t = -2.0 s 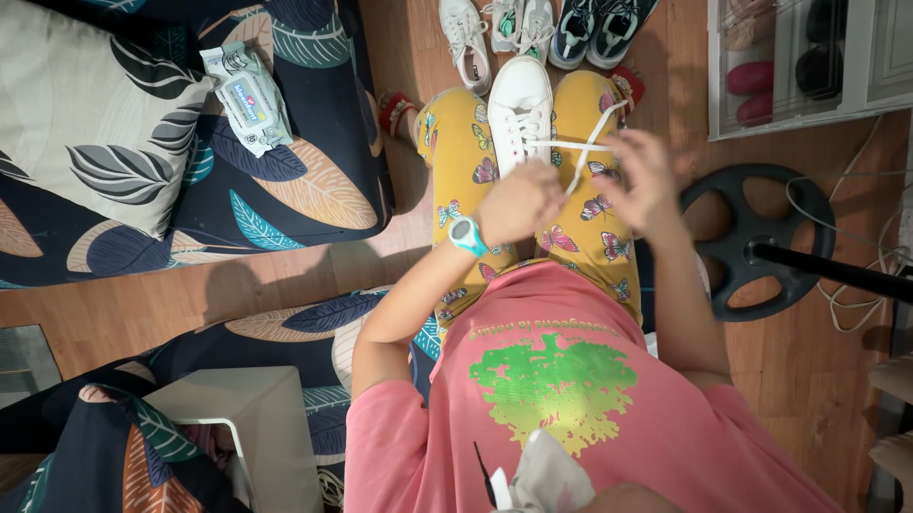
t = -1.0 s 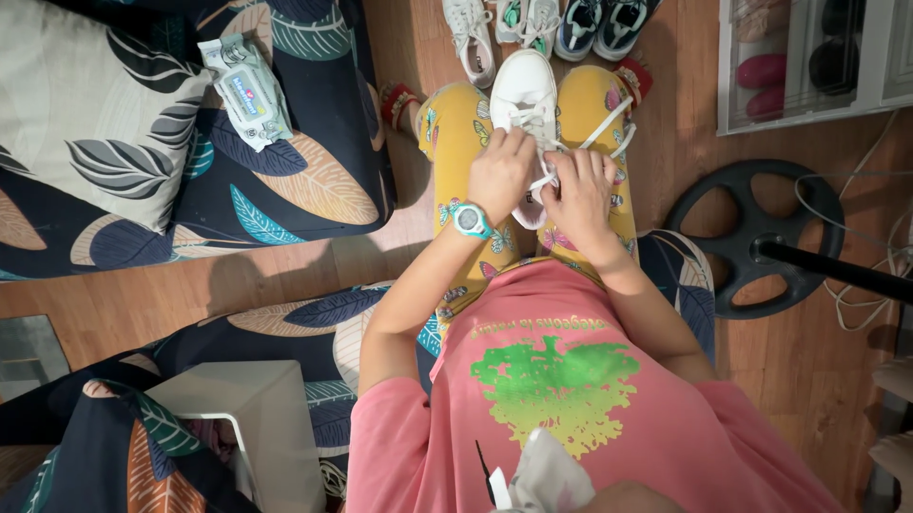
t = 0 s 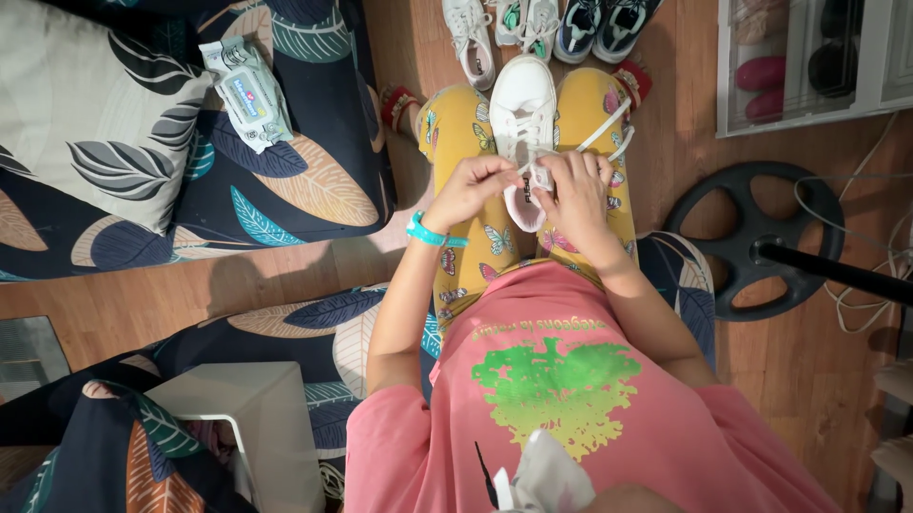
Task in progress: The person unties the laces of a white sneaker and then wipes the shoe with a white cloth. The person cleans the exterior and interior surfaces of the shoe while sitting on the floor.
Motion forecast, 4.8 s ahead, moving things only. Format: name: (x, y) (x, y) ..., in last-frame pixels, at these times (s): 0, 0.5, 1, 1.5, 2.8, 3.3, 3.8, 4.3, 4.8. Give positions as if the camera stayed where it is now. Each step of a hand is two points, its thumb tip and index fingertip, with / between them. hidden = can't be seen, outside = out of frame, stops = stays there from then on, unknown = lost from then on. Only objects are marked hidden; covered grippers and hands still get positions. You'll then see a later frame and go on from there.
white shoelace: (534, 154) (536, 164) (521, 140) (495, 160) (512, 162) (526, 144) (539, 140) (586, 113) (630, 112)
left hand: (515, 172)/(525, 176) (518, 157)/(529, 174) (500, 158)/(507, 154) (434, 254)/(440, 250) (505, 114)/(509, 114) (515, 157)/(522, 142) (532, 115)/(531, 99) (527, 143)/(535, 134) (527, 142)/(532, 136)
right hand: (537, 189)/(543, 160) (555, 151)/(550, 147) (530, 184)/(536, 148) (531, 142)/(524, 131) (527, 170)/(527, 134) (526, 156)/(535, 147) (517, 169)/(520, 142) (708, 106)/(689, 107) (783, 99)/(777, 105)

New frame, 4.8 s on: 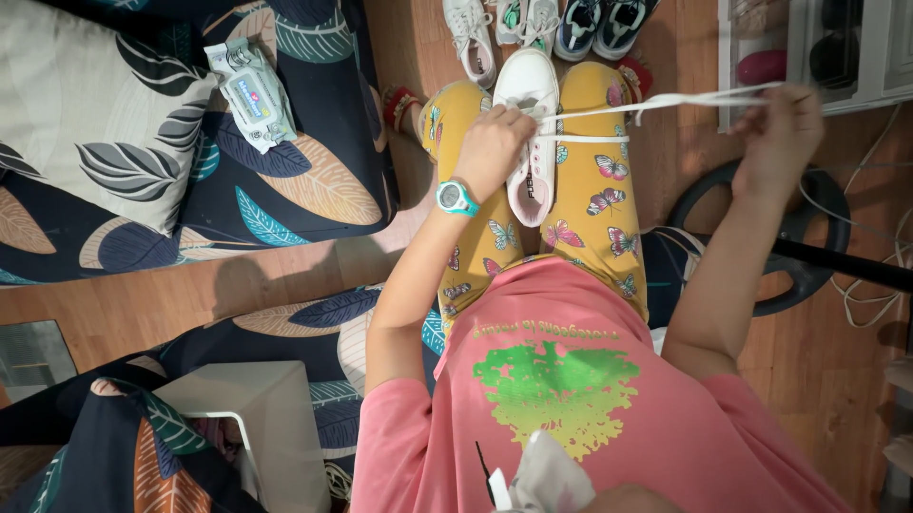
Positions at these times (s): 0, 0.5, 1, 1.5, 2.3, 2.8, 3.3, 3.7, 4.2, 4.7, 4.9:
white shoelace: (628, 108) (556, 129) (548, 130) (525, 119) (530, 114) (524, 105) (466, 104) (482, 118) (525, 118) (512, 121) (521, 121)
left hand: (525, 136)/(530, 130) (520, 139)/(518, 136) (519, 143)/(519, 142) (539, 149)/(522, 143) (502, 84)/(523, 83) (544, 120)/(542, 120) (414, 162)/(416, 175) (440, 173)/(431, 168) (526, 147)/(527, 104) (524, 141)/(517, 136) (523, 131)/(518, 124)
right hand: (779, 91)/(773, 98) (557, 161)/(566, 158) (539, 151)/(539, 136) (531, 119)/(542, 113) (543, 130)/(547, 126) (546, 89)/(551, 83) (532, 135)/(528, 123) (533, 127)/(535, 122) (537, 133)/(548, 128) (535, 131)/(542, 126) (533, 129)/(541, 122)

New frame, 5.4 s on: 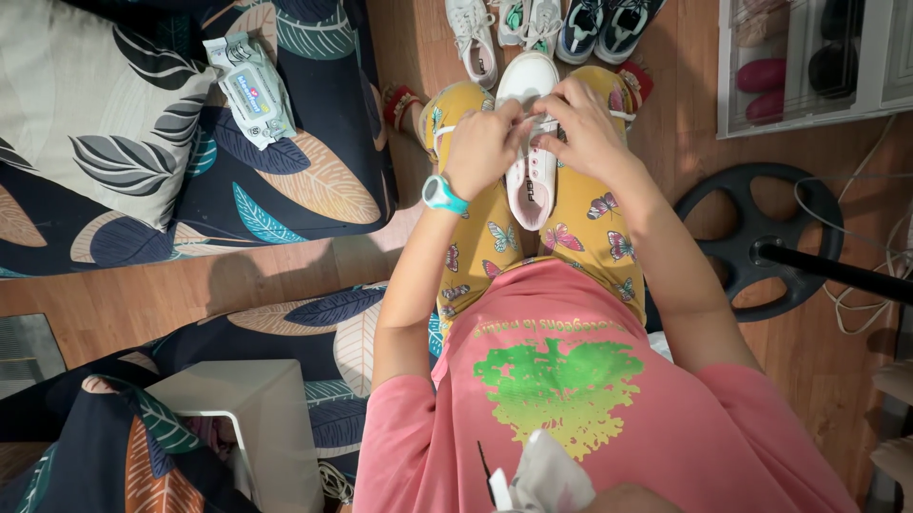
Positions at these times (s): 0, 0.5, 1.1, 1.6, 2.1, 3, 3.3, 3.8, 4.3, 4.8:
white shoelace: (534, 120) (536, 116) (478, 116) (467, 123) (636, 141) (543, 111) (528, 128) (550, 109) (524, 104) (494, 125)
left hand: (530, 124)/(517, 126) (525, 109)/(504, 124) (401, 43)/(403, 31) (331, 120)/(326, 114) (539, 124)/(537, 109) (515, 109)/(518, 111) (503, 118)/(525, 141) (512, 115)/(510, 128) (483, 114)/(506, 127) (410, 97)/(425, 105)
right hand: (541, 144)/(540, 111) (536, 143)/(542, 115) (538, 140)/(545, 118) (539, 143)/(550, 122) (812, 179)/(791, 177) (559, 138)/(562, 106) (538, 116)/(532, 111) (529, 142)/(538, 121) (546, 121)/(532, 118) (525, 160)/(529, 132)

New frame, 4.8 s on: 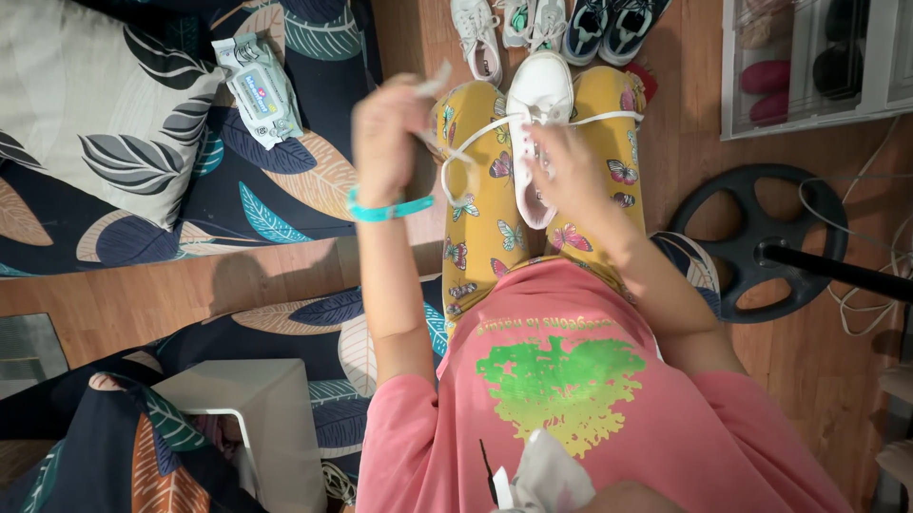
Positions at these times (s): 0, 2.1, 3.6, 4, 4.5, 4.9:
white sneaker: (536, 138) (537, 146) (502, 103) (559, 145) (536, 200) (524, 152)
white shoelace: (492, 128) (517, 87) (628, 144) hidden hidden hidden
white wipe cloth: (657, 347) (657, 347) (657, 347) (696, 256) (650, 198) (529, 182)
left hand: (410, 101)/(424, 109) outside (497, 127)/(517, 118) (542, 172)/(540, 145) (493, 248)/(524, 178) (490, 179)/(534, 153)
right hand: (523, 163)/(527, 135) (533, 76)/(527, 50) (645, 298)/(654, 273) (695, 277)/(702, 270) (675, 185)/(661, 159) (539, 197)/(532, 190)

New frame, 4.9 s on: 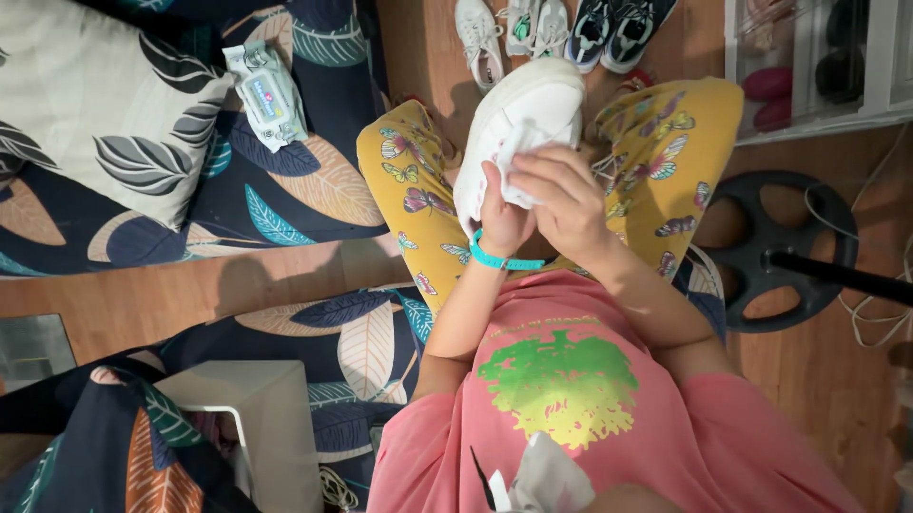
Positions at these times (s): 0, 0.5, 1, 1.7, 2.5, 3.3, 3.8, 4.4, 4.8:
white sneaker: (519, 137) (514, 120) (518, 150) (521, 173) (513, 195) (522, 185) (493, 150) (512, 132) (505, 141)
white wipe cloth: (522, 160) (522, 135) (538, 176) (552, 175) (556, 166) (541, 196) (547, 211) (519, 214) (527, 206)
left hand: (485, 164)/(530, 139) (484, 143)/(532, 121) (482, 212)/(550, 172) (503, 207)/(520, 176) (534, 246)/(548, 202) (528, 236)/(552, 200) (474, 187)/(510, 163) (437, 161)/(487, 126) (430, 161)/(471, 123)
right hand: (533, 180)/(526, 172) (537, 156)/(522, 144) (551, 212)/(534, 202) (554, 176)/(565, 171) (549, 187)/(542, 182) (546, 208)/(537, 196) (573, 188)/(561, 179) (538, 188)/(519, 182) (538, 193)/(527, 189)

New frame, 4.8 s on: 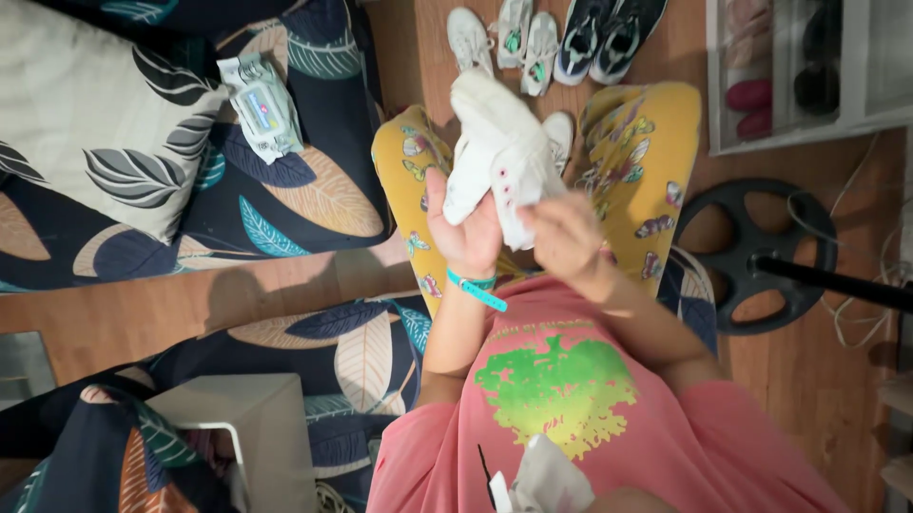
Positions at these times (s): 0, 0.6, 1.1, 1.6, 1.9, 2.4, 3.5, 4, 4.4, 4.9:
white sneaker: (502, 154) (509, 141) (513, 148) (503, 163) (510, 161) (513, 158) (506, 169) (507, 172) (511, 172) (497, 187)
white wipe cloth: (525, 214) (518, 203) (517, 196) (514, 238) (517, 231) (525, 191) (530, 200) (507, 245) (511, 239) (531, 192)
left hand: (429, 173)/(469, 137) (439, 173)/(484, 138) (442, 179)/(489, 146) (437, 181)/(479, 146) (441, 183)/(486, 150) (447, 183)/(494, 154) (458, 232)/(509, 179) (441, 251)/(506, 183) (449, 246)/(510, 181) (479, 269)/(528, 186)
right hand: (535, 202)/(524, 199) (535, 197)/(519, 192) (534, 210)/(516, 194) (538, 221)/(518, 204) (532, 218)/(513, 199) (526, 227)/(511, 206) (551, 215)/(532, 199) (532, 239)/(511, 232) (529, 248)/(515, 236) (535, 195)/(542, 207)

